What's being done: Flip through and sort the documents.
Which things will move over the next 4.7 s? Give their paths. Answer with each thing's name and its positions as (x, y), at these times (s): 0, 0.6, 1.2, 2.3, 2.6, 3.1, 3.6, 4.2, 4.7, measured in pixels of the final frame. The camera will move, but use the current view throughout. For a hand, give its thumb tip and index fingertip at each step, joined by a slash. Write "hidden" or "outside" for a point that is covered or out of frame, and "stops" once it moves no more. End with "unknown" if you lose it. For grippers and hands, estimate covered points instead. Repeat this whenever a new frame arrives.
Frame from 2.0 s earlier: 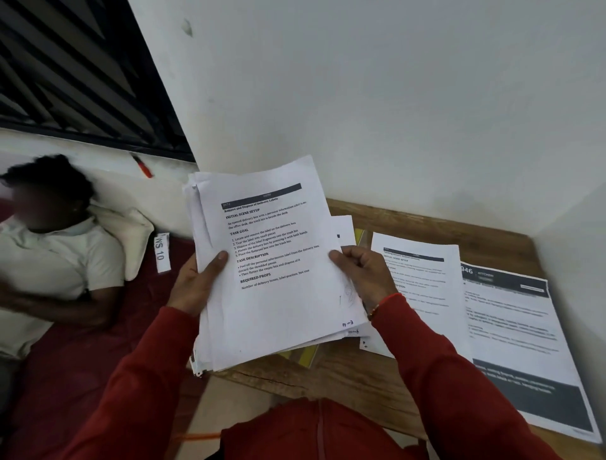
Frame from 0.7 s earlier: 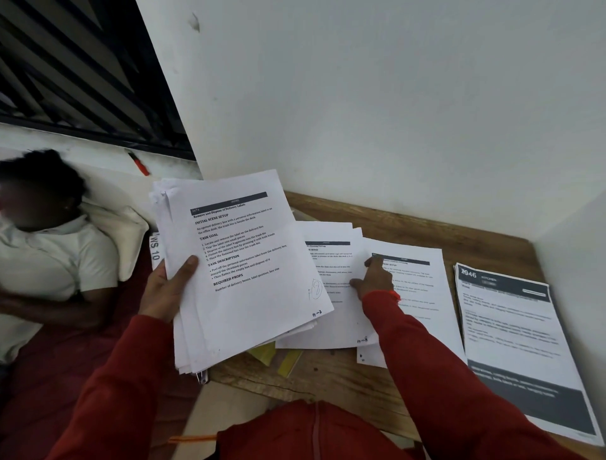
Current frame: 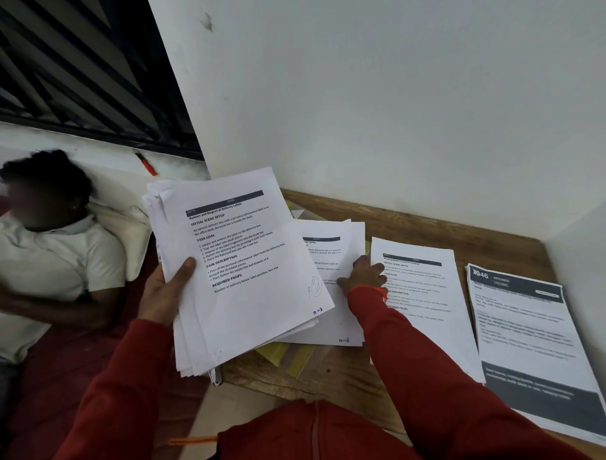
thick stack of printed papers: (239, 267) (253, 269) (267, 265) (255, 283) (249, 283) (176, 273) (213, 274) (339, 257) (362, 262)
thin stack of printed papers: (329, 281) (338, 277) (420, 207) (365, 285) (355, 273) (337, 266) (324, 279) (323, 306) (321, 336)
printed sheet marked 1: hidden hidden hidden (257, 283) (251, 283) (178, 273) (217, 273) (342, 256) (417, 258)
left hand: (191, 261)/(194, 256) (206, 259)/(208, 252) (218, 254)/(219, 247) (224, 264)/(225, 258) (217, 268)/(218, 261) (122, 268)/(120, 261) (160, 268)/(165, 255) (296, 239)/(299, 231) (364, 230)/(364, 221)
right hand: (340, 281)/(362, 264) (347, 283)/(371, 263) (459, 212)/(461, 212) (395, 261)/(395, 254) (385, 263)/(376, 253) (365, 263)/(368, 258) (347, 270)/(355, 264) (395, 249)/(402, 246) (479, 253)/(479, 248)

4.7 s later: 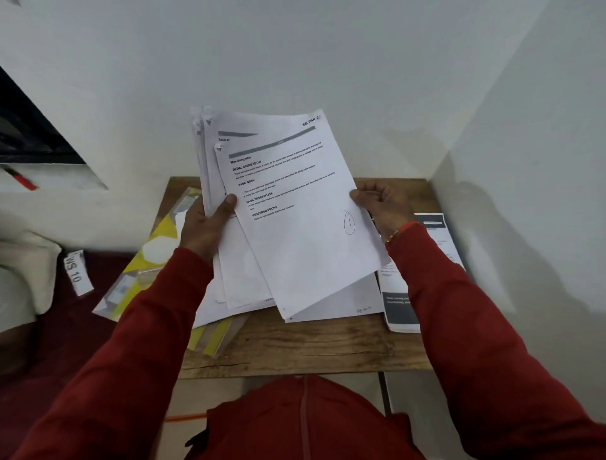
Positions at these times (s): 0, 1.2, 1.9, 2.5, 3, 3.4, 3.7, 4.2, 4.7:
thick stack of printed papers: (241, 228) (240, 224) (250, 215) (241, 217) (234, 215) (254, 218) (265, 218) (272, 229) (66, 262)
printed sheet marked 1: (301, 213) (298, 211) (325, 171) hidden hidden hidden hidden hidden hidden
printed sheet marked 2: hidden (238, 149) (252, 215) (243, 213) (364, 173) (321, 181) hidden hidden hidden
printed sheet marked F2: hidden hidden hidden hidden (237, 212) (255, 213) (267, 210) (288, 187) (286, 198)
left hand: (236, 196)/(234, 187) (220, 194)/(217, 186) (198, 200)/(197, 198) (196, 204)/(191, 198) (180, 214)/(181, 201) (202, 198)/(194, 187) (214, 206)/(211, 193) (227, 206)/(224, 190) (19, 274)/(16, 265)
right hand: (351, 196)/(351, 192) (353, 191)/(350, 187) (339, 205)/(336, 198) (288, 200)/(299, 196) (386, 194)/(385, 205) (320, 214)/(311, 207) (322, 183)/(311, 190) (338, 191)/(333, 191) (325, 201)/(323, 205)

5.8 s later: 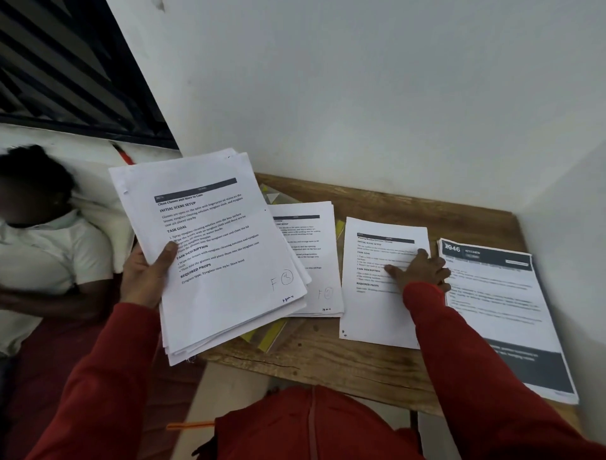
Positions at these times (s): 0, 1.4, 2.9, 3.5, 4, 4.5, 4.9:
thick stack of printed papers: (213, 251) (190, 269) (212, 262) (215, 263) (273, 266) (255, 262) (244, 260)
printed sheet with dark header: (383, 282) (342, 252) (406, 265) (418, 268) (403, 302) stops
printed sheet with dark header: hidden (277, 252) (326, 256) (368, 235) (377, 214) stops
printed sheet marked F3: (213, 248) (192, 268) (212, 259) (215, 260) (274, 266) (375, 212) (392, 217)
left hand: (175, 246)/(171, 233) (142, 262)/(142, 248) (173, 254)/(172, 242) (175, 255)/(175, 241) (232, 252)/(229, 240) (218, 252)/(216, 240) (207, 253)/(203, 241)
right hand: (386, 268)/(421, 254) (372, 232)/(380, 224) (341, 272)/(349, 257) (359, 269)/(368, 251) (317, 243)/(331, 235) (420, 214)/(421, 214) (436, 221)/(435, 223)

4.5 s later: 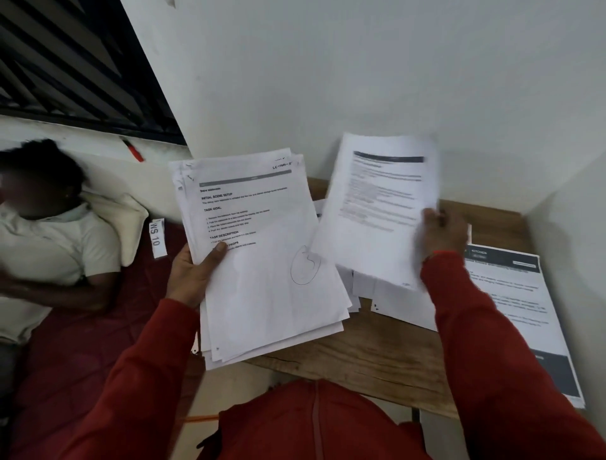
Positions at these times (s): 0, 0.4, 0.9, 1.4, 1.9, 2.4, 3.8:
thick stack of printed papers: (259, 256) (249, 254) (223, 258) (222, 260) (235, 251) (198, 252) (323, 230)
printed sheet with dark header: (405, 299) (405, 299) (405, 299) (425, 259) (416, 259) (344, 265) hidden
printed sheet with dark header: (381, 205) (381, 205) (381, 205) (381, 205) (370, 200) (286, 199) hidden
printed sheet marked F3: (381, 209) (398, 214) (336, 241) (318, 256) (318, 256) (318, 256) hidden
left hand: (223, 246)/(221, 233) (212, 246)/(209, 234) (185, 250)/(182, 238) (186, 250)/(184, 238) (203, 241)/(201, 228) (167, 247)/(169, 238) (276, 217)/(278, 205)
right hand: (426, 212)/(426, 212) (441, 219)/(440, 221) (373, 234)/(375, 233) (375, 239)/(396, 231) (372, 251)/(383, 238) (295, 251)/(303, 249) (414, 237)/(411, 241)

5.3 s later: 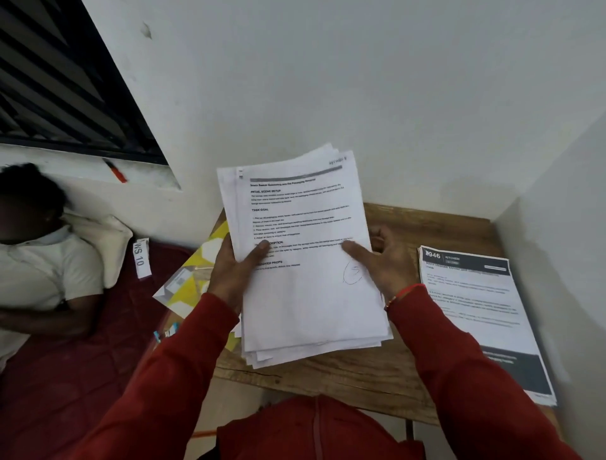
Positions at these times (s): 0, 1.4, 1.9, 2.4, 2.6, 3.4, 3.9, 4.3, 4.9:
thick stack of printed papers: (305, 254) (285, 263) (290, 246) (291, 250) (281, 258) (272, 247) (260, 259) (289, 278) (284, 291)
printed sheet marked F4: hidden (241, 202) (285, 239) (289, 245) (303, 236) (421, 194) (427, 166) (288, 259) (314, 229)
printed sheet marked F5: hidden hidden hidden hidden (217, 200) (268, 234) (255, 246) (250, 226) (243, 194)
left hand: (265, 241)/(259, 230) (250, 237)/(252, 230) (248, 232)/(245, 222) (245, 237)/(243, 228) (243, 240)/(244, 229) (238, 235)/(236, 224) (231, 243)/(228, 234) (252, 252)/(254, 247) (261, 250)/(256, 234)
right hand: (349, 236)/(352, 236) (384, 229)/(379, 234) (370, 245)/(360, 240) (343, 240)/(347, 238) (361, 234)/(357, 234) (447, 231)/(443, 234) (429, 214)/(425, 226) (335, 257)/(340, 256) (352, 251)/(355, 247)

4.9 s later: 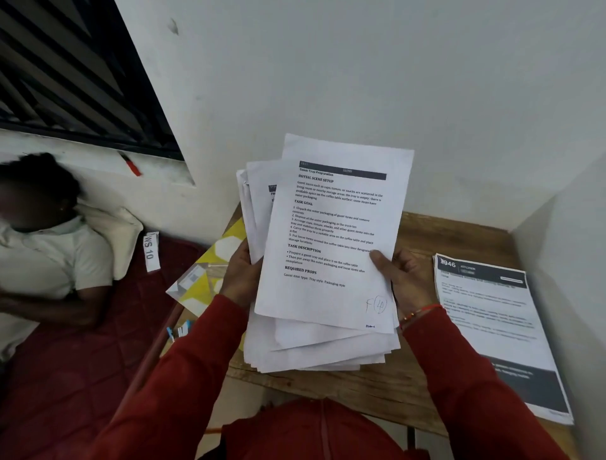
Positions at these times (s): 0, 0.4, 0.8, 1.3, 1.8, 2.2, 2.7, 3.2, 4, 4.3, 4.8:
thick stack of printed papers: (303, 294) (293, 285) (285, 258) (295, 255) (258, 297) (211, 310) (220, 314) (240, 352) stops
printed sheet with dark header: (319, 337) (319, 337) (319, 337) (319, 337) (319, 337) (319, 337) (319, 337) (319, 337) (323, 283) (308, 277) (304, 276)
printed sheet marked 1: hidden hidden (290, 258) (301, 258) (258, 297) (214, 314) (223, 316) (243, 357) stops
printed sheet marked F4: (333, 232) (351, 223) (413, 201) (471, 201) (330, 249) (326, 250) (307, 264) (270, 267) (222, 282) (200, 291) (209, 295)
printed sheet marked F5: (265, 194) (281, 185) (347, 182) (423, 166) (276, 215) (274, 224) (257, 236) hidden hidden hidden hidden
left hand: (282, 251)/(276, 235) (277, 238)/(272, 231) (261, 236)/(260, 226) (251, 240)/(246, 228) (239, 271)/(242, 235) (175, 303)/(174, 267) (188, 300)/(174, 276) (238, 269)/(237, 260) (187, 279)/(187, 276) (164, 280)/(162, 287) (174, 293)/(174, 295)
right hand: (372, 256)/(375, 253) (386, 250)/(384, 246) (421, 248)/(419, 237) (453, 248)/(449, 238) (361, 271)/(357, 261) (354, 270)/(355, 261) (337, 281)/(341, 265) (327, 260)/(329, 257) (339, 280)/(349, 277) (319, 274)/(338, 262) (320, 273)/(334, 267)

